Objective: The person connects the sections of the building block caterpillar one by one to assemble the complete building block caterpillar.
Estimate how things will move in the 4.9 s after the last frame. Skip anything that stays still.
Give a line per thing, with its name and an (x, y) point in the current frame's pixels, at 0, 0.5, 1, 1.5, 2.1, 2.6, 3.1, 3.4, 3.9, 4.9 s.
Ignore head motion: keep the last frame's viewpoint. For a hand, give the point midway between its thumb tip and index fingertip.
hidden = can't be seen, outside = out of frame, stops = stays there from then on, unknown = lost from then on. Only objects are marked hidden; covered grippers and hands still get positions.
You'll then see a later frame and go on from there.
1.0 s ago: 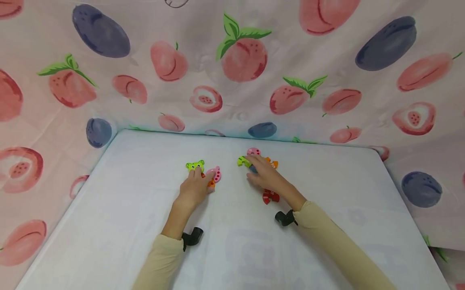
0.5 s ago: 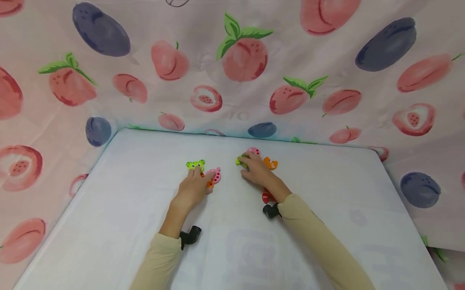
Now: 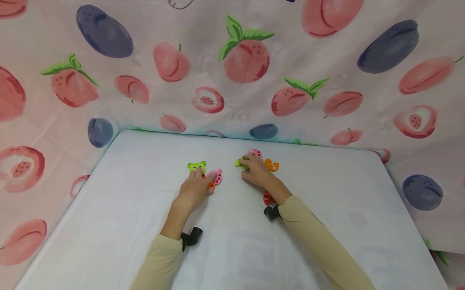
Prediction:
lime green caterpillar block: (241, 164) (241, 166) (240, 167) (227, 166) (223, 168) stops
right hand: (242, 166) (241, 167) (239, 168) (226, 167) (222, 168) (221, 170) (220, 171) (220, 171) (221, 173) (258, 160)

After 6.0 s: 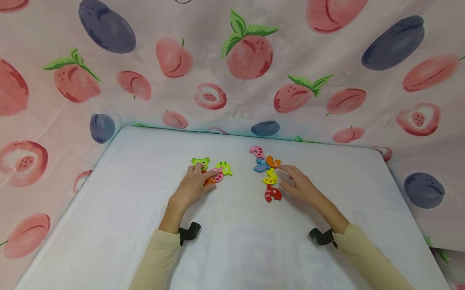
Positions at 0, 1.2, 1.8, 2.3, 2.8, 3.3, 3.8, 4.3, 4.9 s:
blue caterpillar block: (260, 165) (260, 165) (260, 165) (260, 165) (260, 165) (260, 165) (260, 166) (251, 174) (248, 176)
right hand: (279, 176) (279, 183) (280, 183) (279, 180) (278, 185) (273, 179) (260, 168) (251, 179) (247, 174)

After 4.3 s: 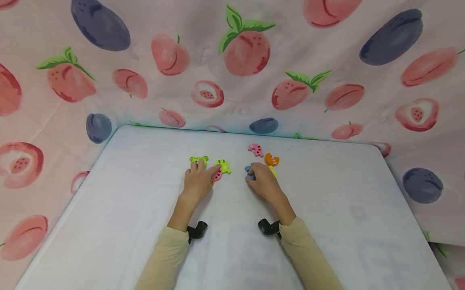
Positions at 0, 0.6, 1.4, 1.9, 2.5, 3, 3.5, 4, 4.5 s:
blue caterpillar block: (250, 172) (247, 174) (233, 172) stops
left hand: (219, 171) (219, 170) (219, 170) (219, 171) (223, 168) (223, 168) (223, 168) (224, 170) (232, 173)
right hand: (250, 177) (246, 172) (231, 170) (229, 170) (230, 170) (231, 171) (231, 172) (234, 171) (245, 181)

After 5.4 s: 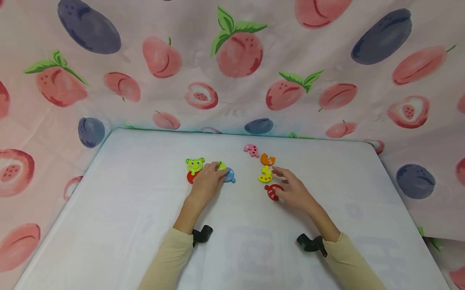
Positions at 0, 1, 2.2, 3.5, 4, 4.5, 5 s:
yellow caterpillar block: (265, 175) (265, 175) (265, 175) (248, 180) (235, 180) stops
right hand: (275, 178) (278, 184) (274, 177) (244, 179) (233, 179) stops

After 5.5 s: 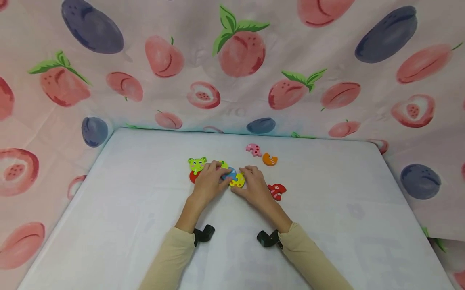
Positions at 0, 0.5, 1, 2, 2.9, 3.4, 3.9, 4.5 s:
red caterpillar block: (277, 191) (277, 191) (277, 191) (274, 192) (271, 194) (252, 177) (246, 175) (245, 175)
right hand: (237, 179) (265, 185) (277, 189) (275, 199) (270, 197) (249, 179) (243, 176) (243, 176)

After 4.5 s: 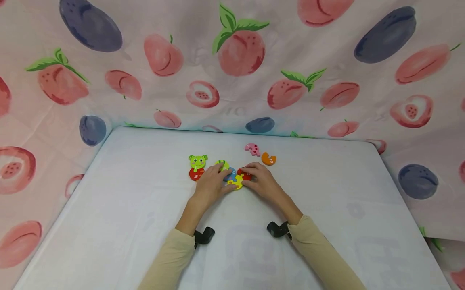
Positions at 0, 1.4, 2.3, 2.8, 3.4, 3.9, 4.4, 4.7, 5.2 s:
pink dotted caterpillar block: (252, 149) (252, 149) (250, 149) (249, 149) (252, 158) (256, 169) stops
right hand: (242, 176) (245, 177) (251, 151) (250, 150) (252, 160) (255, 168) (253, 170) (253, 170) (257, 166)

